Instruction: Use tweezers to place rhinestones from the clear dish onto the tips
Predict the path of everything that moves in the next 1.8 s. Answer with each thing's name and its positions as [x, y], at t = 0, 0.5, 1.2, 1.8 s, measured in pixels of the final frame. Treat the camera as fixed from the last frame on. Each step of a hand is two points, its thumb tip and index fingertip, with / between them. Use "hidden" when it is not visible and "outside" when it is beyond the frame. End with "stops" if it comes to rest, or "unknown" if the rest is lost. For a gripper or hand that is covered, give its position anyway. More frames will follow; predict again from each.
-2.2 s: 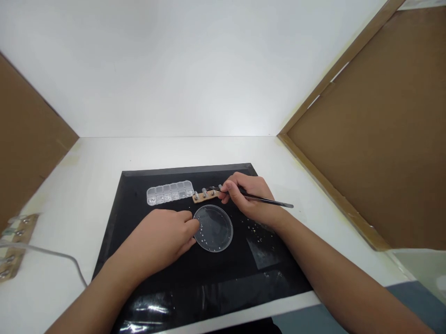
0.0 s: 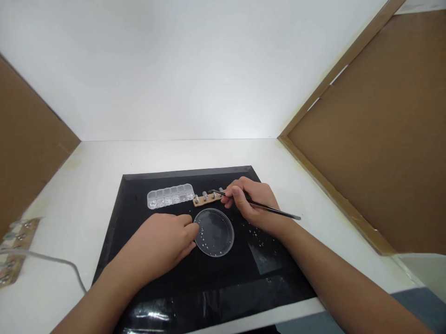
metal tweezers: [256, 205] [282, 220] [254, 194] [247, 188]
left hand: [191, 239]/[185, 243] [191, 244]/[186, 239] [198, 246]/[188, 236] [209, 274]/[187, 247]
right hand: [230, 186]/[227, 197] [255, 213]/[235, 212] [234, 205]/[250, 191] [227, 199]/[243, 187]

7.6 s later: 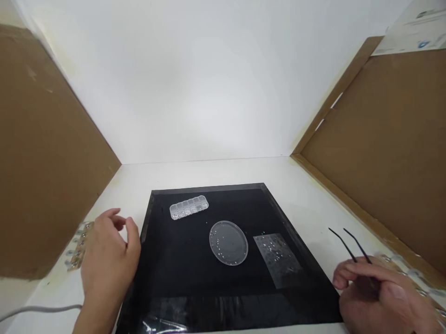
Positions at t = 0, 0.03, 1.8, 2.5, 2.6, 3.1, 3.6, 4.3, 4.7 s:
metal tweezers: [361, 265] [361, 265] [331, 274] [292, 212] [282, 205] [279, 206] [282, 219] [281, 234] [265, 235]
wooden strip with nail tips: [82, 244] [82, 244] hidden [222, 205] [225, 206] [229, 211] [227, 210] stops

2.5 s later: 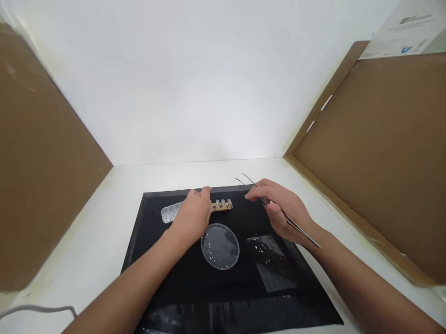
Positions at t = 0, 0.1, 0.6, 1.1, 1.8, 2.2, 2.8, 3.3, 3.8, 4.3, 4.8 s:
metal tweezers: [280, 212] [271, 206] [269, 206] [271, 220] [270, 235] [254, 236] [261, 227] [255, 233] [256, 230] [266, 228] [262, 236]
wooden strip with nail tips: [213, 206] [216, 207] [221, 211] [219, 210] stops
left hand: [208, 207]/[211, 192] [211, 208]/[213, 194] [213, 212]/[215, 204] [207, 208]/[214, 194] [209, 260]/[199, 236] [207, 257]/[204, 240] [206, 252]/[209, 245] [208, 264]/[206, 242] [213, 263]/[206, 242] [199, 237]/[198, 242] [198, 244]/[199, 245]
right hand: [271, 206]/[248, 201] [266, 198]/[243, 193] [258, 190]/[250, 200] [265, 217]/[238, 193] [240, 222]/[239, 237] [228, 228]/[224, 225] [235, 227]/[239, 231] [233, 240]/[234, 238] [234, 234]/[236, 234] [245, 220]/[237, 229] [243, 231]/[232, 227]

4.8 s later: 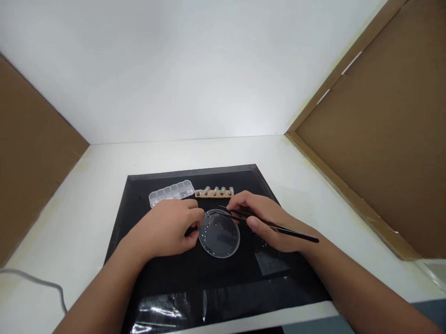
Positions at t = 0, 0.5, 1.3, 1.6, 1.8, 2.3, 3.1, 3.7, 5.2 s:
metal tweezers: [268, 225] [263, 216] [256, 222] [255, 218] [256, 225] [254, 230] [251, 229] stops
left hand: [192, 230]/[193, 231] [204, 223]/[201, 220] [215, 221]/[213, 222] [213, 220]/[212, 219] [211, 241]/[208, 221] [194, 244]/[198, 228] [194, 242]/[195, 231] [192, 243]/[195, 227] [201, 240]/[198, 239]
right hand: [246, 220]/[231, 214] [252, 210]/[234, 226] [224, 229]/[221, 218] [222, 225]/[224, 221] [228, 234]/[226, 228] [227, 240]/[224, 234] [224, 238]/[224, 233] stops

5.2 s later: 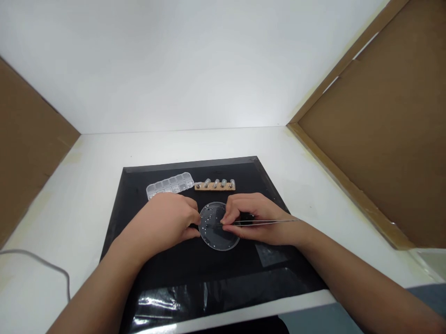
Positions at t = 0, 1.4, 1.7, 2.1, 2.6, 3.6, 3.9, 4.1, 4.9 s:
metal tweezers: [252, 222] [287, 183] [288, 182] [286, 181] [286, 181] [288, 184] [296, 181] [295, 184] [280, 196]
left hand: [202, 232]/[198, 232] [198, 233]/[197, 231] [198, 234]/[197, 230] [199, 234]/[198, 230] [198, 236]/[198, 230] [196, 236]/[198, 231] [196, 236]/[199, 230] [201, 239]/[197, 226] [206, 207]/[195, 214]
right hand: [226, 229]/[227, 228] [252, 182]/[255, 184] [253, 181]/[256, 182] [252, 180]/[256, 182] [253, 182]/[255, 181] [255, 185]/[258, 183] [261, 180]/[265, 178] [260, 183]/[264, 181] [245, 192]/[246, 190]

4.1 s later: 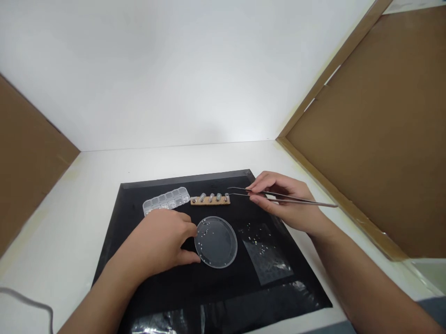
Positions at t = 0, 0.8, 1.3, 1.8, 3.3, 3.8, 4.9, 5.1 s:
metal tweezers: [282, 198] [270, 209] [262, 221] [253, 223] [255, 227] [249, 229] [255, 212] [254, 213]
left hand: [196, 256]/[193, 242] [201, 221]/[190, 229] [196, 221]/[192, 227] [190, 226]/[190, 231] [199, 254]/[196, 243] [197, 254]/[193, 244] [209, 233]/[205, 226] [210, 234]/[205, 228]
right hand: [251, 197]/[254, 195] [237, 206]/[239, 203] [234, 222]/[237, 223] [229, 224]/[230, 225] [231, 231]/[236, 230] [225, 234]/[230, 234] [234, 213]/[246, 213] [234, 217]/[245, 215]

